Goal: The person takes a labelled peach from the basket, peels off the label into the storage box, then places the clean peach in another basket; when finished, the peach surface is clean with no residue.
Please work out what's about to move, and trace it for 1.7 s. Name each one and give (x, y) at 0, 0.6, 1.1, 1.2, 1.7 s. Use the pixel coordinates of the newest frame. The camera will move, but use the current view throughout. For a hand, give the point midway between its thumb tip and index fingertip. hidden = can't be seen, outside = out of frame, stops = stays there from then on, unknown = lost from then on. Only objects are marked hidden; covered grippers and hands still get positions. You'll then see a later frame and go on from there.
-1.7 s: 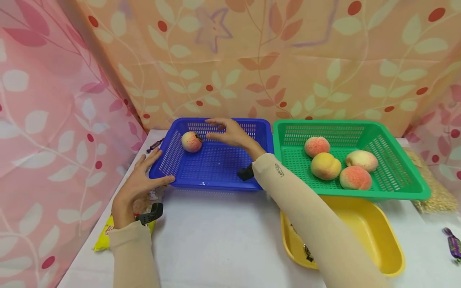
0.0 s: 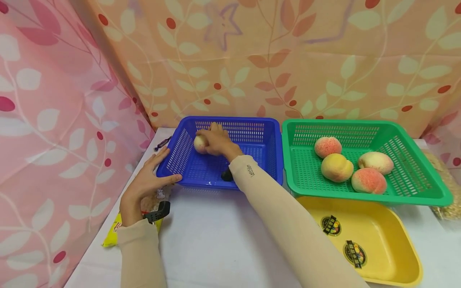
cream and pink peach: (202, 144) (205, 145) (207, 142) (207, 139) (222, 115)
right hand: (196, 142) (200, 144) (202, 140) (202, 137) (215, 114)

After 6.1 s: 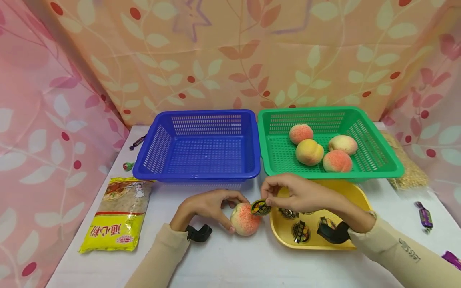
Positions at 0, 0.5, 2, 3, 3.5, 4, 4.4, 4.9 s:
cream and pink peach: (246, 219) (245, 219) (245, 218) (274, 156) (291, 134) (287, 136) (285, 140) (283, 142)
round black and yellow label: (261, 208) (316, 207) (328, 207) stops
left hand: (241, 222) (241, 222) (241, 220) (269, 157) (287, 134) (285, 135) stops
right hand: (266, 203) (319, 204) (338, 203) (382, 152) unknown

